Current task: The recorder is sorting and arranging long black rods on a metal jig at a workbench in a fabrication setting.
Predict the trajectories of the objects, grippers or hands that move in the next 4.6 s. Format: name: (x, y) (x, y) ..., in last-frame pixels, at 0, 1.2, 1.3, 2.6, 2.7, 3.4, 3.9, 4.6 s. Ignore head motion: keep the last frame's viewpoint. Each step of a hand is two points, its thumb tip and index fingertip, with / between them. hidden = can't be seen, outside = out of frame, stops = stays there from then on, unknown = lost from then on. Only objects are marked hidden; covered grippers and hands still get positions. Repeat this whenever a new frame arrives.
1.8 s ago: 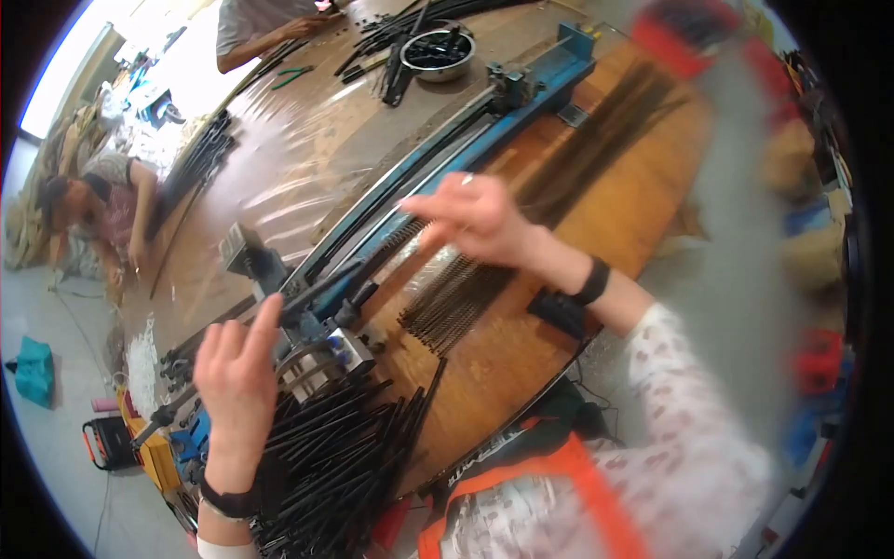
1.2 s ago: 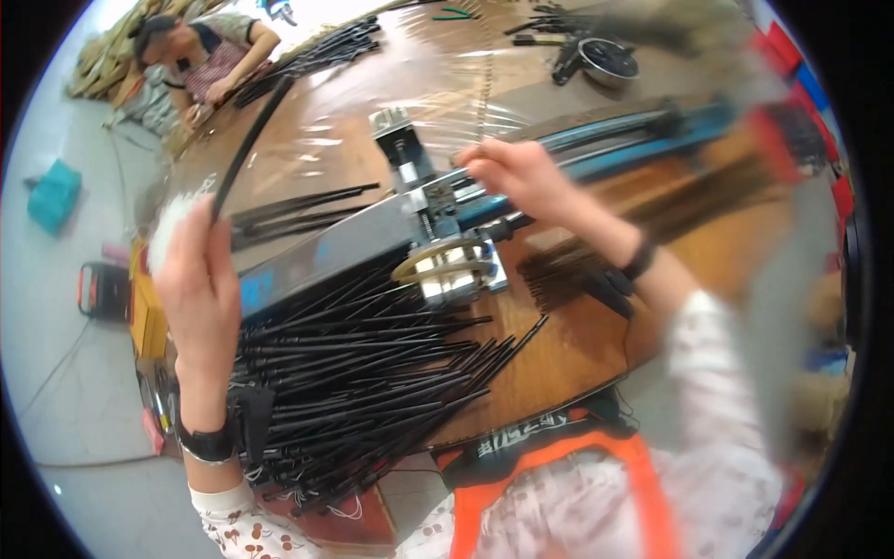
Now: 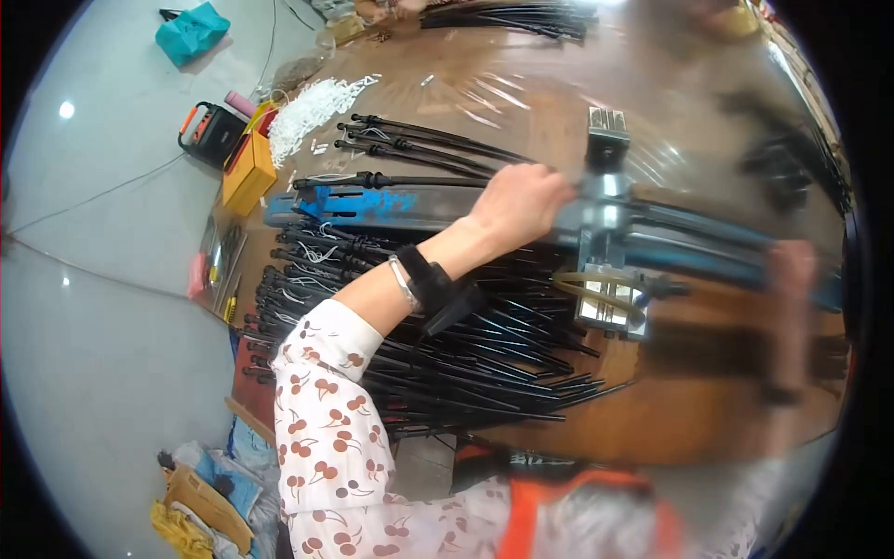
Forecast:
black rod with end fitting: (447, 182) (505, 186) (502, 190) hidden hidden hidden hidden hidden
black rod with end fitting: hidden hidden hidden (542, 343) (553, 342) (724, 256) (712, 260) (599, 233)
long coil spring: hidden hidden hidden (745, 383) (744, 374) (805, 343) (789, 342) (748, 337)
metal sliding carriage of the jig: (785, 254) (816, 278) stops
left hand: (573, 201)/(564, 197) (571, 197)/(555, 197) (569, 195)/(552, 195) (583, 369)/(599, 354) (585, 367)/(603, 353) (724, 277)/(743, 273) (712, 284)/(741, 275) (612, 238)/(668, 232)
right hand: (782, 253)/(783, 253) (673, 300)/(674, 275) (667, 312)/(668, 282) (652, 375)/(657, 351) (652, 375)/(661, 351) (776, 321)/(800, 296) (770, 325)/(792, 308) (706, 299)/(725, 269)

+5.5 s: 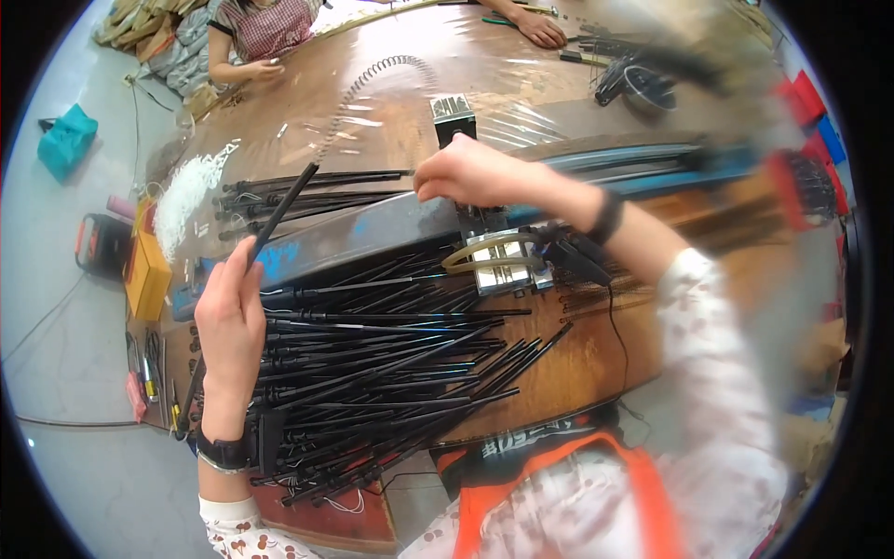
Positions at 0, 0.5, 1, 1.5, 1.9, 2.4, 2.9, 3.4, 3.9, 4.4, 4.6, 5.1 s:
black rod with end fitting: (230, 286) (322, 217) (319, 230) (347, 219) (354, 219) (310, 190) (307, 209) stops
black rod with end fitting: hidden hidden hidden hidden hidden hidden (362, 317) (386, 328) (331, 218) (341, 206) (360, 222) (224, 192)
long coil spring: hidden hidden hidden hidden hidden (669, 290) (670, 264) (671, 239) (670, 213) (675, 212) (657, 224) hidden
metal sliding carriage of the jig: (715, 161) (670, 147) (663, 154) (678, 150) stops
left hand: (249, 269)/(248, 239) (419, 202)/(414, 192) (442, 197)/(433, 193) (432, 193)/(418, 199) (436, 195)/(423, 200) (350, 185)/(349, 176) (447, 318)/(448, 308) (476, 336)/(492, 308) (512, 216)/(547, 190) (492, 202)/(533, 176) (482, 214)/(528, 193) (256, 195)/(255, 165)
right hand: (427, 192)/(427, 185) (661, 149)/(659, 146) (653, 152)/(654, 150) (618, 235)/(613, 215) (575, 244)/(568, 226) (598, 334)/(592, 319) (546, 318)/(545, 307) (571, 306)/(561, 285) (637, 221)/(650, 188) (635, 228)/(650, 184) (606, 233)/(614, 196) (554, 176)/(546, 166)

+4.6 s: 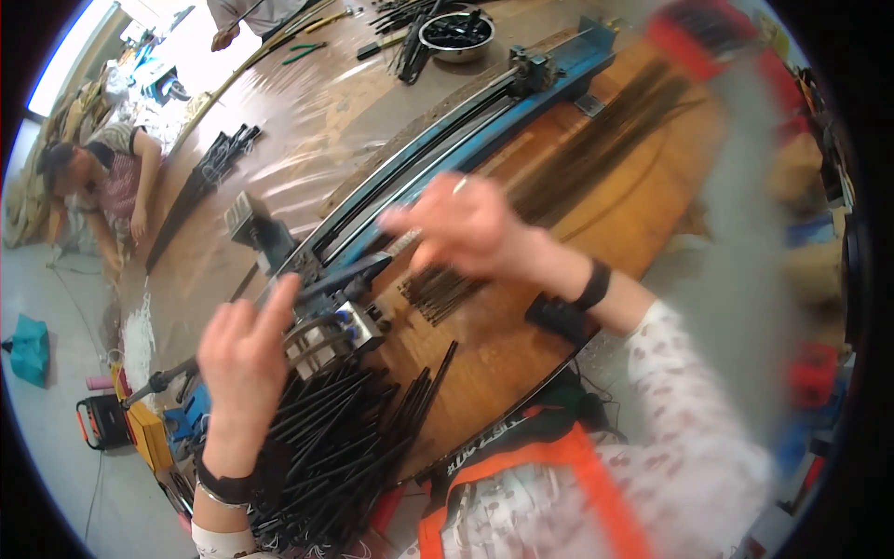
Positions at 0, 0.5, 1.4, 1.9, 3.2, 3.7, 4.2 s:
black rod with end fitting: (251, 321) (150, 346) (242, 336) (246, 331) (219, 315) (233, 309) (233, 309)
black rod with end fitting: hidden hidden hidden hidden hidden (309, 456) (321, 436)
metal sliding carriage of the jig: (531, 70) (531, 70) (506, 86) (517, 88) (456, 132) stops
left hand: (272, 318)/(294, 280) (139, 381)/(128, 363) (238, 328)/(234, 315) (274, 291)/(268, 284) (222, 313)/(212, 303) (363, 411)/(354, 405) (387, 398)/(383, 390)
right hand: (411, 256)/(384, 223) (351, 216)/(340, 209) (466, 102)/(464, 102) (490, 95)/(488, 94) (462, 311)/(453, 306) (403, 352)/(407, 343) (442, 350)/(412, 340)

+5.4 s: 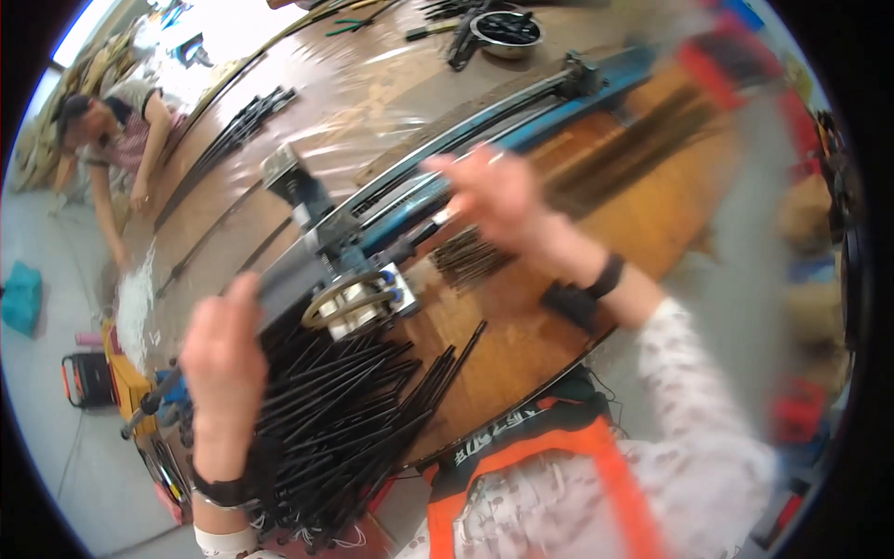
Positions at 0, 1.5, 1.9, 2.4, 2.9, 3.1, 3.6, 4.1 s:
black rod with end fitting: (230, 335) (212, 317) (215, 319) (238, 300) (218, 277) (246, 312) stops
metal sliding carriage of the jig: (581, 77) (564, 90) (561, 91) (601, 82) stops
left hand: (242, 310)/(244, 280) (304, 247)/(296, 252) (304, 243)/(301, 248) (304, 245)/(293, 257) (251, 256)/(247, 255) (263, 291)/(256, 288) (474, 394)/(465, 381) (485, 400)/(484, 386)
right hand: (443, 198)/(426, 180) (543, 94)/(543, 92) (536, 103)/(527, 95) (474, 222)/(455, 207) (492, 286)/(486, 269) (499, 290)/(486, 282) (509, 309)/(508, 312) (541, 331)/(526, 319)

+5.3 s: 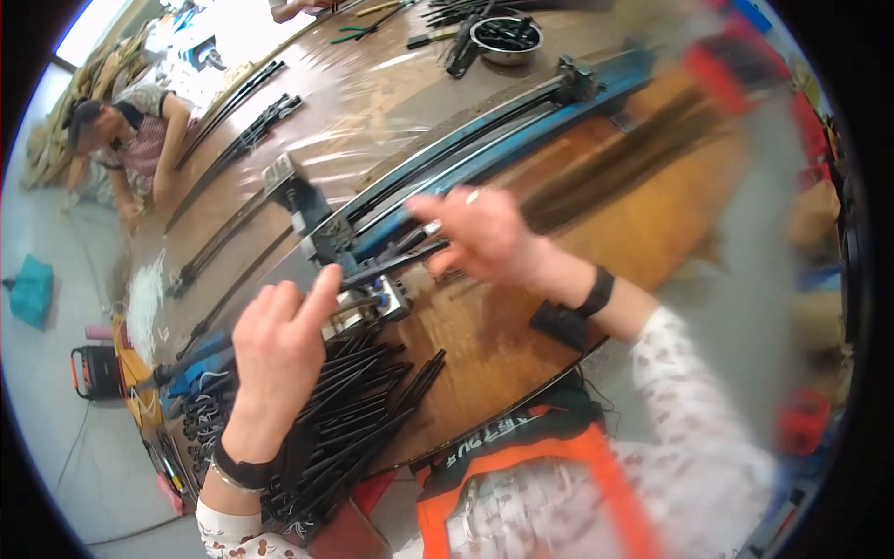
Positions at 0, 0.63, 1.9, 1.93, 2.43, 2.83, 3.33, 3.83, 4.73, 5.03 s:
black rod with end fitting: (286, 314) (191, 417) (270, 298) (272, 295) (272, 294) (271, 272) (248, 291) (248, 291) hidden hidden
black rod with end fitting: hidden hidden hidden hidden hidden hidden hidden (335, 393) (341, 242) (385, 236)
long coil spring: (517, 224) (222, 138) hidden hidden hidden hidden hidden hidden hidden hidden
long coil spring: hidden hidden hidden hidden hidden hidden hidden hidden (585, 167) (574, 189)
metal sliding carriage of the jig: (576, 81) (576, 81) (562, 95) (559, 103) (657, 91) stops
black valve lever: hidden hidden hidden hidden (448, 235) (517, 236) stops
left hand: (316, 303)/(330, 274) (193, 410)/(179, 393) (345, 239)/(339, 242) (343, 239)/(336, 245) (326, 248)/(315, 259) (305, 243)/(297, 252) (394, 424)/(380, 410) (376, 381)/(369, 375) (367, 241)/(396, 205) (400, 233)/(425, 196)
right hand: (435, 235)/(414, 208) (335, 230)/(334, 223) (565, 105)/(545, 91) (560, 121)/(541, 106) (487, 231)/(469, 212) (497, 258)/(488, 240) (502, 280)/(506, 275) (501, 298)/(509, 288) (563, 181)/(565, 143) (561, 189)/(571, 172)

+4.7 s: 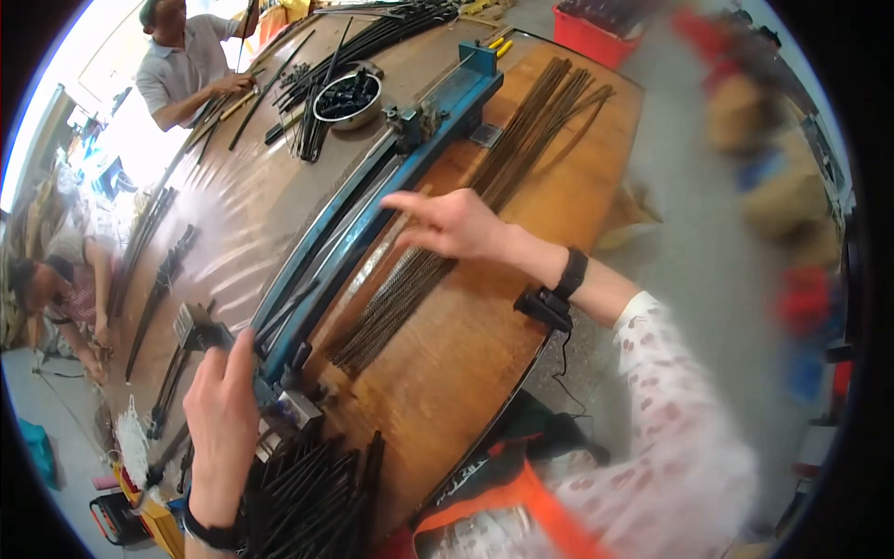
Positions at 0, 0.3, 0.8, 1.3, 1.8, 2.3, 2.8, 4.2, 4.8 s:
black rod with end fitting: (223, 380) (261, 361) (243, 383) (125, 453) (187, 529) (189, 523) (222, 433) (197, 425) hidden
long coil spring: (426, 217) (428, 241) (421, 262) (247, 234) (112, 270) hidden hidden hidden hidden
metal sliding carriage of the jig: (411, 126) (411, 126) (411, 126) (411, 126) (411, 126) (411, 126) (429, 133) (380, 208) hidden
left hand: (245, 371)/(254, 334) (275, 353)/(279, 315) (260, 369)/(261, 344) (133, 455)/(120, 438) (188, 530)/(171, 515) (194, 500)/(179, 488) (259, 363)/(255, 367) (217, 391)/(208, 394) (393, 507)/(381, 512)
right hand: (411, 239)/(397, 203) (414, 247)/(421, 225) (380, 278)/(356, 223) (397, 223)/(382, 211) (227, 347)/(231, 341) (327, 239)/(317, 243) (437, 126)/(434, 123) (440, 341)/(425, 337) (436, 306)/(409, 311)

